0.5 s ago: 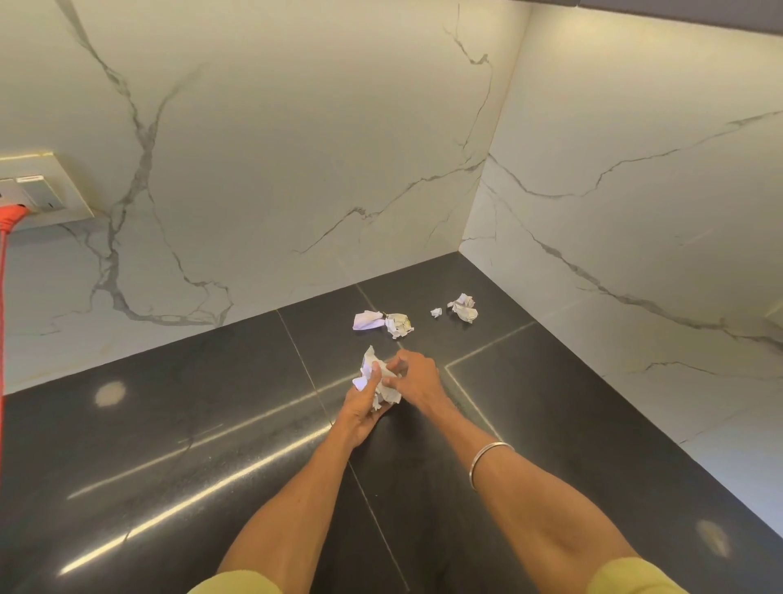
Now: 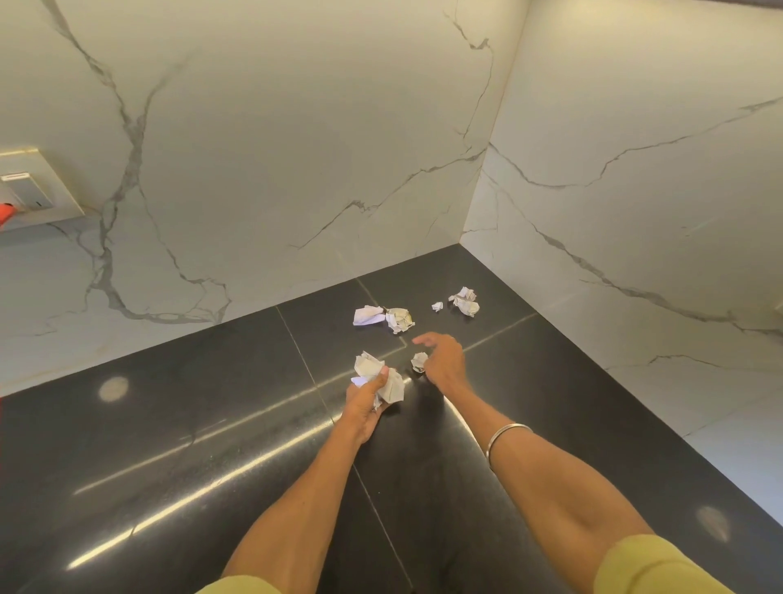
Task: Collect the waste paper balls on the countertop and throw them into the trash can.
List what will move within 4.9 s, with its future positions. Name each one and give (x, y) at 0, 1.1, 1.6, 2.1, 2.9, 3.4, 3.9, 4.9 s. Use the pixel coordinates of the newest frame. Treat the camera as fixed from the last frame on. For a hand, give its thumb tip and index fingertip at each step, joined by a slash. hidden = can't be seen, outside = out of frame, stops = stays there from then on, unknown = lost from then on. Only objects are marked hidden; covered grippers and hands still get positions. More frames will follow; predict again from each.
bunch of crumpled white paper: (379, 378) (376, 379) (376, 375) (371, 363) (367, 366) (367, 371) (362, 376) (360, 360)
cream crumpled paper ball: (400, 320) (400, 320) (400, 320) (396, 316) (401, 345) (380, 360) hidden hidden
lilac-white folded paper wad: (368, 316) (368, 316) (368, 316) (368, 316) (368, 316) (368, 316) (368, 316) (389, 344)
left hand: (389, 373)/(386, 370) (383, 370)/(384, 369) (392, 369)/(386, 365) (384, 360)/(381, 358) (381, 363)/(377, 357) (373, 362)/(374, 361) (378, 368)/(371, 363) (373, 350)/(366, 349)
right hand: (440, 369)/(416, 347) (381, 369)/(382, 366) (399, 373)/(391, 365) (407, 343)/(399, 308) (402, 358)/(407, 350) (380, 366)/(382, 360) (371, 364)/(379, 362) (394, 348)/(390, 343)

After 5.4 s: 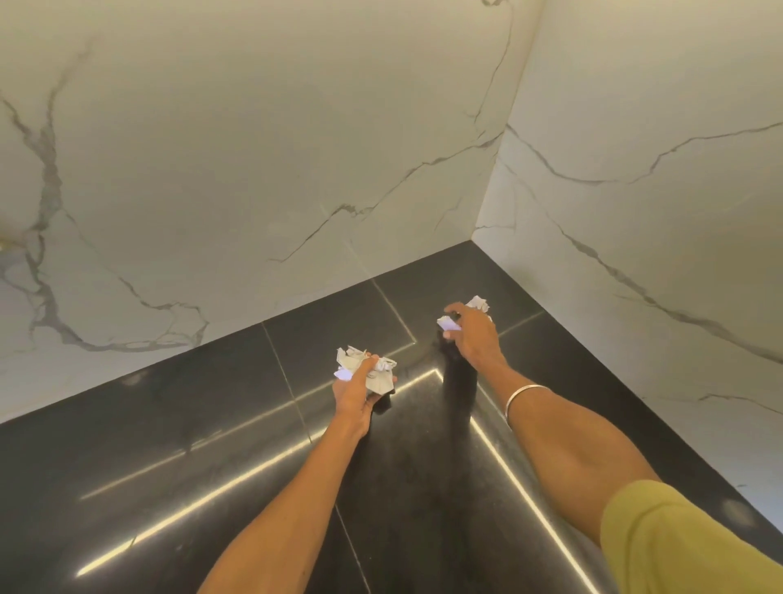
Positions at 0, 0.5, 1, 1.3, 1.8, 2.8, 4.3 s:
bunch of crumpled white paper: (366, 370) (366, 373) (367, 372) (367, 370) (366, 372) (399, 398) outside
lilac-white folded paper wad: (449, 323) (439, 326) (483, 290) (464, 301) (476, 323) (505, 369) outside
left hand: (380, 361)/(374, 358) (379, 362)/(371, 360) (380, 362)/(374, 360) (379, 361)/(374, 359) (380, 363)/(373, 361) (418, 397)/(410, 390) outside
right hand: (447, 331)/(448, 315) (441, 324)/(454, 342) (485, 296)/(486, 294) (471, 313)/(474, 298) (482, 336)/(489, 329) (508, 380)/(511, 375) outside

